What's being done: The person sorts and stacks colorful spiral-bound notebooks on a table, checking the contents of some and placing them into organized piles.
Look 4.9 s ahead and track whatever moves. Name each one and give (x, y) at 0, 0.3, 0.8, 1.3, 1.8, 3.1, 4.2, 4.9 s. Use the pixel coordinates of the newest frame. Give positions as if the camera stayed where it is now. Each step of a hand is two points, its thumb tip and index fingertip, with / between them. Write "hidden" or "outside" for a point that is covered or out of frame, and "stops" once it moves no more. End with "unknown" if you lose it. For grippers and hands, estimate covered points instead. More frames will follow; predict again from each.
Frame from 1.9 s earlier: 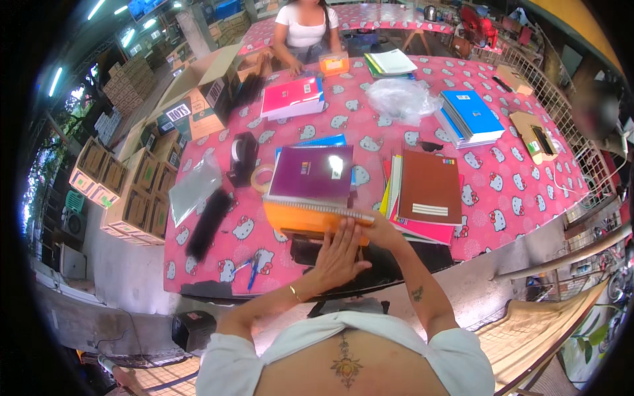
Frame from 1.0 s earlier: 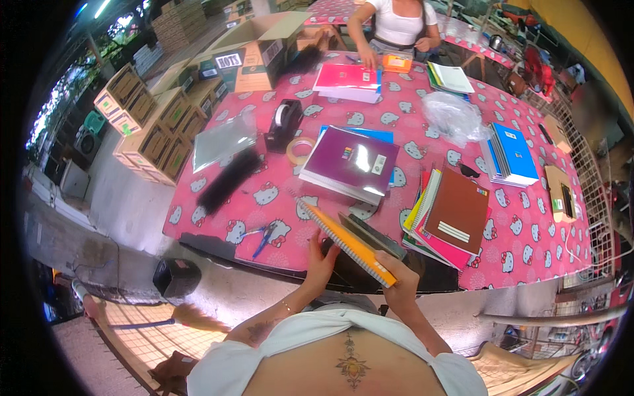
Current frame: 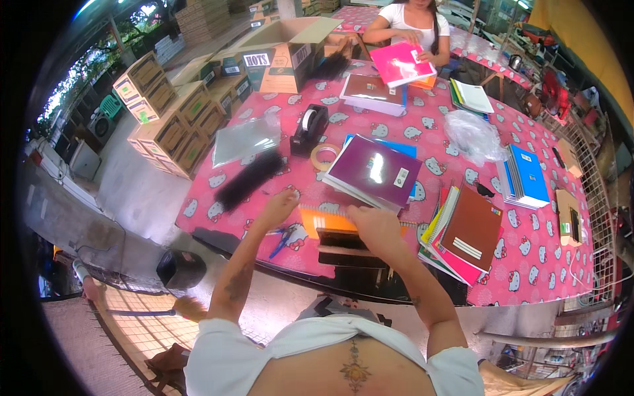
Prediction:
orange spiral notebook: (342, 224) (324, 217) (354, 223) (353, 226) (420, 195) (479, 237) stops
purple notebook: (374, 171) (374, 171) (374, 171) (374, 171) (374, 171) (376, 175) (359, 218) (363, 219)
blue-handled pliers: (280, 239) (280, 239) (291, 224) (286, 218) (278, 215) (264, 217) stops
left hand: (301, 208)/(298, 200) (282, 251)/(271, 228) (280, 215)/(297, 218) (284, 212)/(297, 217) (277, 218)/(279, 206) (335, 159)/(341, 145) (323, 212)/(328, 203) (275, 186)/(270, 181)
right hand: (356, 222)/(354, 219) (325, 210)/(333, 198) (318, 203)/(322, 197) (316, 204)/(323, 199) (460, 218)/(461, 210) (409, 212)/(416, 194) (379, 239)/(394, 231) (320, 198)/(326, 189)

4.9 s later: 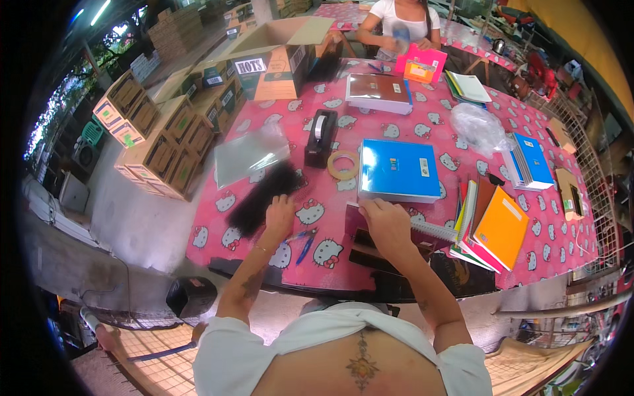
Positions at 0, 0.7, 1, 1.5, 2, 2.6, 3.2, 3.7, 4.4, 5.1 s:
purple notebook: (408, 231) (405, 232) (407, 232) (409, 230) (397, 226) (401, 228) (393, 227) (392, 227) (407, 233) (398, 230)
black spiral binding coil: (284, 198) (310, 208) (312, 207) (314, 208) (323, 208) (333, 204) (360, 204) (370, 208) (388, 216) (389, 217)
left hand: (294, 203)/(288, 198) (339, 216)/(339, 208) (338, 210)/(337, 204) (346, 214)/(353, 201) (353, 218)/(356, 202) (372, 241)/(355, 203) (379, 244)/(370, 208) (390, 235)/(378, 196) (390, 234)/(391, 202) (409, 233)/(397, 194)
right hand: (361, 214)/(365, 205) (355, 211)/(358, 207) (355, 212)/(358, 208) (361, 216)/(361, 206) (377, 216)/(379, 212) (377, 215)/(377, 211) (405, 225)/(405, 216) (401, 229)/(401, 222) (420, 247)/(419, 225) (415, 244)/(413, 227)

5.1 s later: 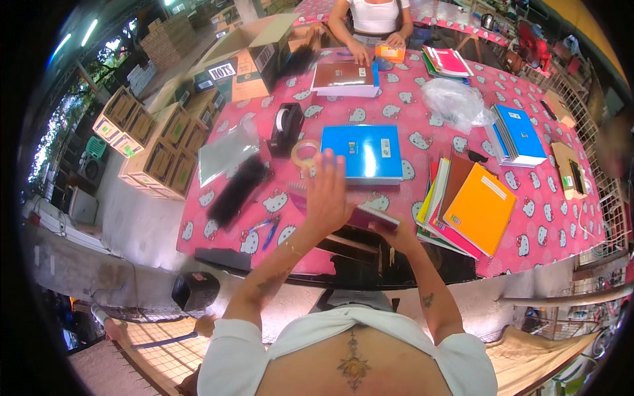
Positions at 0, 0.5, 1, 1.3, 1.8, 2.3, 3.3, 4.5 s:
purple notebook: (351, 212) (343, 209) (338, 206) (340, 212) (404, 216) (356, 218) (364, 224) (457, 200)
blue-handled pliers: (267, 230) (267, 230) (267, 230) (267, 230) (267, 230) (270, 227) (292, 236) (283, 233)
black slotted notebook stand: (352, 244) (352, 244) (352, 244) (345, 240) (367, 221) (346, 241) (347, 233) (347, 233)
black spiral binding coil: (337, 199) (339, 198) (341, 198) (341, 204) (422, 212) (356, 209) (364, 218) (483, 213)
left hand: (362, 215)/(342, 176) (378, 227)/(363, 186) (393, 240)/(385, 201) (360, 255)/(344, 231) (353, 228)/(356, 219) (276, 223)/(267, 212) (293, 242)/(295, 230) (438, 180)/(431, 184)
right hand: (370, 226)/(368, 209) (371, 226)/(368, 207) (375, 231)/(370, 208) (372, 236)/(369, 212) (367, 271)/(380, 249) (335, 248)/(328, 230) (314, 219)/(315, 212) (490, 191)/(478, 195)

